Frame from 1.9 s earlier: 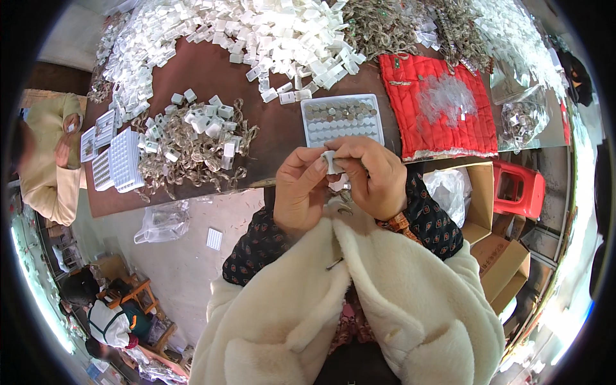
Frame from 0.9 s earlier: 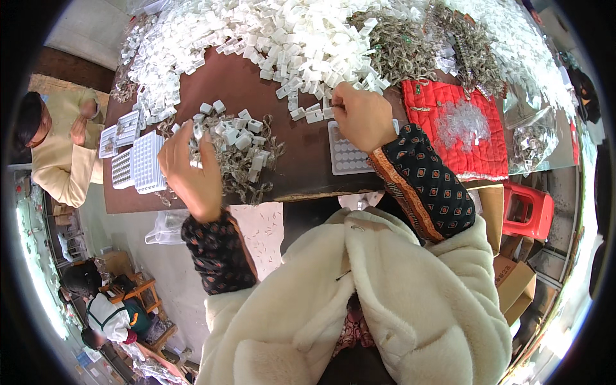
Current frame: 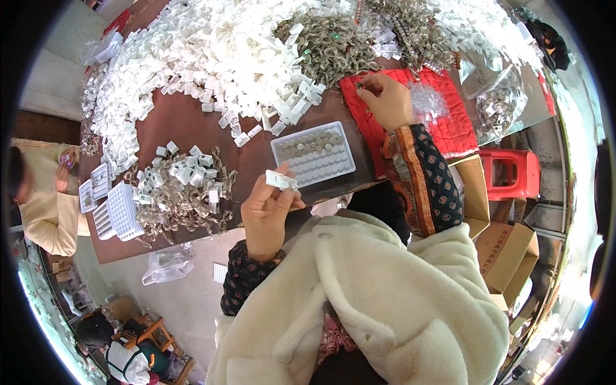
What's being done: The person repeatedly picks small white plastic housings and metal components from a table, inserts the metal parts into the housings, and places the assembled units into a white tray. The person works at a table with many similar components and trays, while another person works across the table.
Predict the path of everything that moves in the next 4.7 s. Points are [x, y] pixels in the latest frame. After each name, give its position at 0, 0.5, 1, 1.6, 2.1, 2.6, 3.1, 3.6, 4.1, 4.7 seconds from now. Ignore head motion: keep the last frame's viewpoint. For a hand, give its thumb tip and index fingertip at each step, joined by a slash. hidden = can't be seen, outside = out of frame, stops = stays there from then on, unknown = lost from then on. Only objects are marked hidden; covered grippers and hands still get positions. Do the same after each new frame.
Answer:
white hinged plastic housing: [281, 181] [290, 190] [278, 192] [274, 194] [271, 185] [272, 189] [276, 183] [274, 183] [276, 180] [279, 177]
LED wire bundle with circuit board: [361, 86] [310, 181] [302, 190] [289, 200] [290, 197] [290, 205] [290, 202] [293, 216] [293, 216] [298, 212]
left hand: [290, 190]/[286, 168] [302, 202]/[299, 177] [290, 206]/[282, 184] [289, 209]/[273, 195] [284, 202]/[266, 195] [280, 207]/[263, 200] [274, 197]/[270, 189] [269, 196]/[270, 188] [271, 195]/[269, 185] [277, 194]/[276, 182]
right hand: [358, 90]/[363, 82] [327, 182]/[319, 176] [317, 193]/[311, 185] [305, 205]/[295, 193] [300, 204]/[298, 192] [300, 201]/[306, 183] [312, 197]/[300, 184] [322, 148]/[318, 139] [320, 151]/[313, 144] [301, 191]/[291, 181]

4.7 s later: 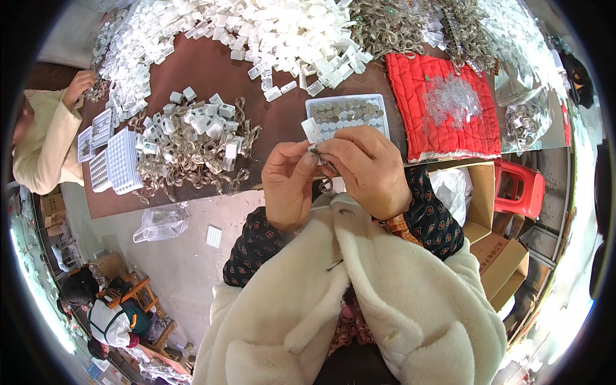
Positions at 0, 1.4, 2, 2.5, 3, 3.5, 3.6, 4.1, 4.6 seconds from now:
white hinged plastic housing: [315, 139] [318, 136] [314, 141] [324, 160] [314, 163] [318, 157] [323, 158] [350, 165] [340, 172]
LED wire bundle with circuit board: [326, 181] [330, 181] [324, 189] [317, 200] [326, 195] [334, 190] [337, 189] [351, 197] [335, 198]
left hand: [307, 158]/[307, 145] [308, 152]/[310, 141] [302, 152]/[307, 144] [304, 160]/[314, 157] [296, 160]/[316, 149] [303, 162]/[313, 153] [307, 162]/[317, 153] [331, 164]/[336, 152] [329, 172]/[328, 161]
right hand: [336, 159]/[329, 145] [344, 137]/[343, 129] [328, 170]/[324, 149] [329, 152]/[326, 139] [331, 174]/[329, 166] [425, 135]/[427, 126] [426, 135]/[428, 128] [384, 165]/[378, 154] [357, 170]/[355, 162]

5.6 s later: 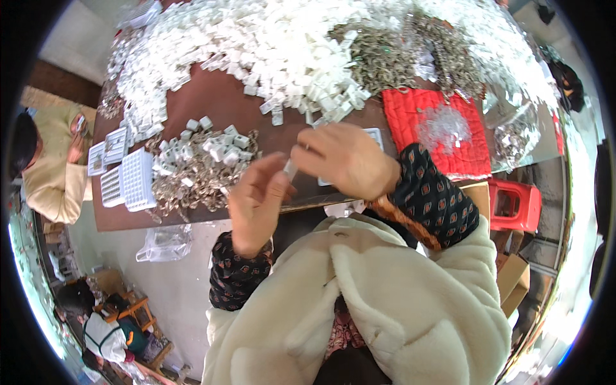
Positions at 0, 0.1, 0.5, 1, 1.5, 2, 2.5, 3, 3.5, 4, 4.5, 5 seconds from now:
white hinged plastic housing: [290, 169] [296, 172] [316, 179] [319, 177] [340, 172] [325, 172] [322, 177] [316, 170] [320, 170] [308, 162] [319, 164] [329, 164]
LED wire bundle with circuit board: hidden hidden [385, 76] [421, 63] [367, 171] [350, 180] [344, 190] [334, 188] [339, 191] [330, 197] [333, 201] [343, 206]
left hand: [275, 176]/[273, 161] [308, 183]/[309, 171] [316, 189]/[316, 182] [320, 184]/[321, 173] [345, 190]/[346, 168] [335, 190]/[331, 171] [337, 195]/[327, 181] [328, 193]/[315, 182] [327, 191]/[316, 180] [308, 179]/[306, 170] [313, 179]/[316, 167] [325, 181]/[325, 170]
right hand: [317, 165]/[309, 158] [333, 180]/[323, 171] [385, 78]/[380, 69] [417, 62]/[413, 53] [369, 173]/[364, 163] [362, 185]/[359, 174] [356, 198]/[348, 183] [342, 197]/[339, 184] [349, 187]/[356, 175] [357, 178]/[357, 165] [375, 142]/[373, 135] [351, 178]/[349, 171]

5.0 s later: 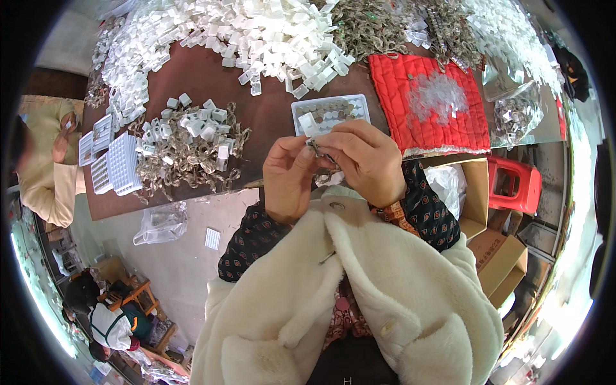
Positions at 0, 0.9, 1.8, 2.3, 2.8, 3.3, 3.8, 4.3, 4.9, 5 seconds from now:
white hinged plastic housing: [311, 133] [316, 135] [315, 137] [315, 140] [316, 141] [307, 142] [307, 158] [307, 153] [320, 157] [321, 157]
LED wire bundle with circuit board: [324, 177] [325, 178] [326, 180] [324, 182] [321, 184] [312, 184] [308, 190] [314, 187] [323, 187] [327, 188]
left hand: [305, 152]/[304, 139] [309, 154]/[310, 144] [306, 155]/[307, 143] [306, 158]/[309, 148] [303, 156]/[308, 148] [299, 156]/[299, 147] [295, 156]/[307, 149] [293, 157]/[314, 142] [307, 155]/[311, 156] [310, 158]/[313, 152]
right hand: [332, 147]/[328, 140] [334, 153]/[327, 146] [340, 145]/[335, 136] [333, 148]/[333, 143] [335, 150]/[335, 149] [329, 158]/[323, 136] [320, 168]/[315, 159] [325, 174]/[322, 160] [416, 129]/[417, 124] [420, 128]/[421, 123]

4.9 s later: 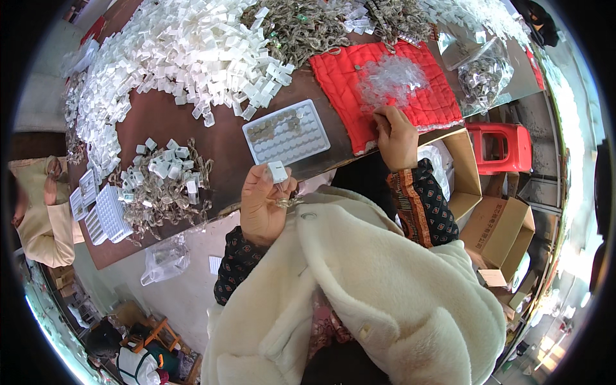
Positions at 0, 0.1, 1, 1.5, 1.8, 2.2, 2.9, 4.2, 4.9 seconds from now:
white hinged plastic housing: [277, 172] [278, 173] [289, 179] [288, 188] [272, 184] [244, 179] hidden hidden hidden
white hinged plastic housing: [251, 110] [251, 110] [251, 110] [251, 110] [251, 110] [251, 110] [243, 105] [251, 148] [262, 150]
LED wire bundle with circuit board: [287, 201] [291, 201] [295, 208] [284, 211] [274, 210] [250, 208] hidden hidden hidden
LED wire bundle with circuit board: hidden hidden hidden hidden hidden hidden hidden [299, 33] [322, 87]
left hand: [264, 174]/[269, 174] [268, 176]/[270, 170] [284, 184]/[279, 172] [280, 188]/[276, 178] [264, 185]/[259, 175] [235, 180]/[235, 171] [140, 170]/[130, 163] [248, 159]/[250, 146] [259, 161]/[262, 148]
right hand: [376, 118]/[376, 114] [379, 117]/[380, 111] [307, 172]/[302, 169] [299, 184]/[297, 176] [282, 181]/[278, 173] [254, 174]/[253, 168] [257, 112]/[251, 109] [298, 35]/[299, 22] [327, 96]/[331, 83]

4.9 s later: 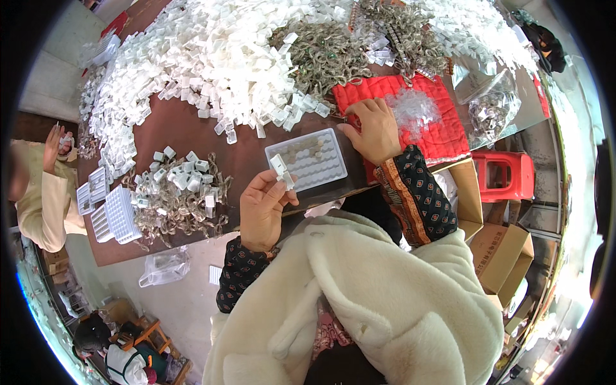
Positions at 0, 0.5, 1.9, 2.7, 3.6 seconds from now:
white hinged plastic housing: [282, 172] [287, 177] [277, 187] [267, 185] [269, 181]
LED wire bundle with circuit board: [342, 116] [362, 106] [294, 183] [283, 195] [292, 205]
left hand: [279, 183]/[282, 171] [288, 188]/[285, 170] [276, 202]/[276, 178] [281, 203]/[264, 196] [268, 199]/[259, 193]
right hand: [346, 124]/[351, 112] [359, 114]/[355, 100] [308, 183]/[302, 175] [299, 203]/[290, 191] [290, 211]/[298, 195]

